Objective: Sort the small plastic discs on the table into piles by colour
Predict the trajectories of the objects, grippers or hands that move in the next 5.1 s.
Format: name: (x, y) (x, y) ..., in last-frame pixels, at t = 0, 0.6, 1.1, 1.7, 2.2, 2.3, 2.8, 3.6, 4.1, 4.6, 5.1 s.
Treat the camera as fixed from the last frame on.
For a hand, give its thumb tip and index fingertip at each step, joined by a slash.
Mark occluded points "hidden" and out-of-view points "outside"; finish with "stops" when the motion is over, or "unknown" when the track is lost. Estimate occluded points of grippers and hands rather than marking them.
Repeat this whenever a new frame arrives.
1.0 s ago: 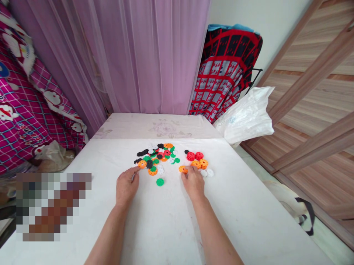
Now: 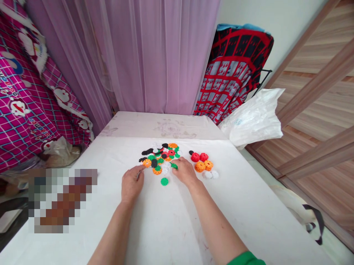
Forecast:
green plastic disc: (164, 181) (164, 181) (164, 181) (164, 181) (164, 181) (164, 181) (164, 181) (184, 183) (197, 180) (214, 188) (217, 184)
green plastic disc: (175, 166) (167, 180) hidden hidden hidden hidden hidden hidden hidden hidden hidden
green plastic disc: hidden hidden (172, 164) (175, 164) (166, 180) (166, 180) hidden hidden hidden hidden hidden
right hand: (175, 169)/(171, 164) (167, 183)/(162, 174) (175, 168)/(172, 161) (177, 165)/(177, 164) (167, 183)/(164, 180) (167, 183)/(163, 181) (164, 184)/(161, 176) (185, 185)/(181, 182) (196, 181)/(195, 177) (212, 188)/(212, 182) (215, 185)/(217, 179)

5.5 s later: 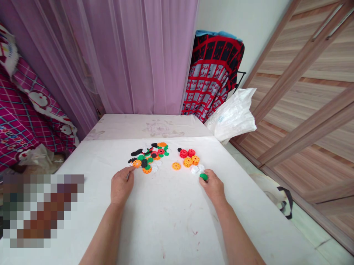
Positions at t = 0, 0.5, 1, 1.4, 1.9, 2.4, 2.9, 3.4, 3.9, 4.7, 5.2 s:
orange plastic disc: (147, 170) (147, 170) (147, 170) (147, 170) (147, 170) (147, 170) (147, 172) (150, 170) (150, 168) (177, 172) (176, 165)
left hand: (131, 172)/(136, 168) (130, 173)/(135, 169) (127, 179)/(132, 174) (128, 178)/(133, 174) (130, 171)/(134, 167) (131, 172)/(136, 168) stops
right hand: (202, 177)/(203, 172) (202, 176)/(202, 172) (183, 178)/(181, 178) (156, 171)/(153, 171) (152, 163)/(149, 159) (151, 169)/(150, 166) (149, 173)/(148, 163) (148, 171)/(150, 161) (150, 172)/(149, 161) (176, 174)/(182, 162) (177, 169)/(181, 157)

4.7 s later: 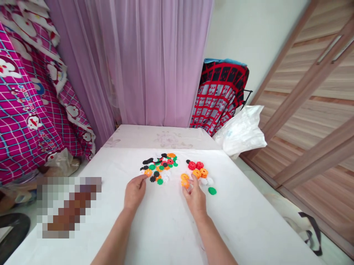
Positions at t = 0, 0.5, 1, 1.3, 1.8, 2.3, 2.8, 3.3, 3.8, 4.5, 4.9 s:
orange plastic disc: (186, 183) (185, 176) (185, 176) (185, 176) (185, 177) (185, 177) (185, 177) hidden hidden hidden hidden
orange plastic disc: (158, 177) (158, 177) (158, 177) (158, 177) (158, 177) (158, 177) (188, 177) stops
green plastic disc: (160, 181) (160, 181) (160, 181) (160, 181) (160, 181) (160, 182) (168, 187) (168, 187) (168, 187) (178, 185) (214, 187)
right hand: (185, 185)/(191, 174) (186, 180)/(189, 168) (184, 178)/(187, 169) (185, 179)/(188, 170) (160, 182)/(161, 179) (157, 180)/(159, 172) (186, 179)/(192, 170) (187, 179)/(191, 171) (168, 190)/(169, 185) (179, 188)/(180, 185) (214, 188)/(216, 187)

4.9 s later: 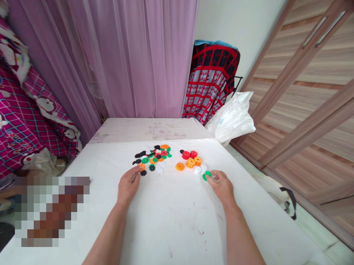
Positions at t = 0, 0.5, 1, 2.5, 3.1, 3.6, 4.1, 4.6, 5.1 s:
green plastic disc: hidden hidden hidden (166, 163) (208, 175) (206, 177) stops
heap of mixed-colour discs: (154, 156) (154, 156) (154, 156) (154, 156) (154, 156) (154, 156) (154, 156) (152, 158) (148, 169)
left hand: (138, 172)/(142, 169) (138, 173)/(142, 169) (138, 173)/(141, 169) (137, 173)/(141, 168) (136, 172)/(140, 168) (136, 172)/(140, 168) (135, 171)/(139, 168) (131, 172)/(133, 165) (133, 171)/(135, 163)
right hand: (207, 175)/(209, 174) (207, 178)/(208, 176) (211, 184)/(208, 185) (166, 166)/(166, 155) (209, 177)/(207, 165) (209, 174)/(206, 166) (169, 156)/(168, 148) (141, 153)/(144, 149) (139, 173)/(140, 163)

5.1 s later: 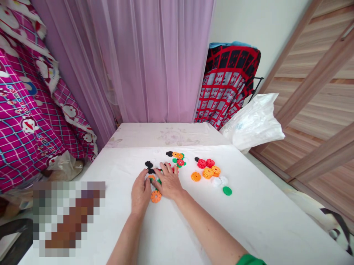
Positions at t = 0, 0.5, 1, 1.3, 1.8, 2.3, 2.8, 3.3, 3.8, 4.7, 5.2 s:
green plastic disc: hidden hidden hidden hidden hidden hidden (169, 199) (173, 197) (219, 188) (227, 190) (229, 192)
left hand: (147, 179)/(148, 170) (159, 184)/(159, 175) (162, 198)/(162, 187) (152, 193)/(156, 185) (154, 193)/(156, 189) (161, 205)/(157, 187) (153, 196)/(154, 184) (153, 196)/(155, 187) stops
right hand: (153, 181)/(153, 170) (191, 186)/(185, 185) (188, 193)/(183, 191) (186, 194)/(181, 192) (178, 197)/(176, 198) (168, 209)/(164, 202) (169, 203)/(168, 193) (175, 196)/(171, 195) (222, 191)/(218, 188) (231, 193)/(227, 189) (202, 195)/(197, 192)

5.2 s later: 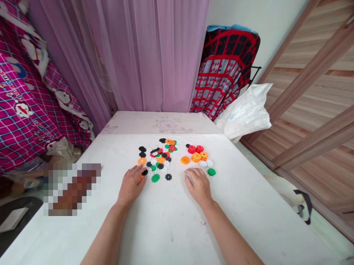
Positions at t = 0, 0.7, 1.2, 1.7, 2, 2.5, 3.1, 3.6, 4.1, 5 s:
green plastic disc: (156, 177) (156, 178) (211, 167) (214, 171) (212, 171) (211, 172) (211, 172) (211, 172) hidden hidden
green plastic disc: (154, 179) (154, 179) (154, 179) (154, 179) (154, 179) (154, 179) (156, 179) (216, 172) (212, 171) (212, 172)
right hand: (188, 175)/(184, 173) (154, 181)/(155, 178) (208, 168)/(209, 165) (214, 172)/(216, 170) (212, 172)/(214, 170) (186, 174)/(183, 174) (154, 182)/(156, 179) (215, 171)/(216, 170) (213, 171)/(214, 170) (168, 172)/(166, 169)

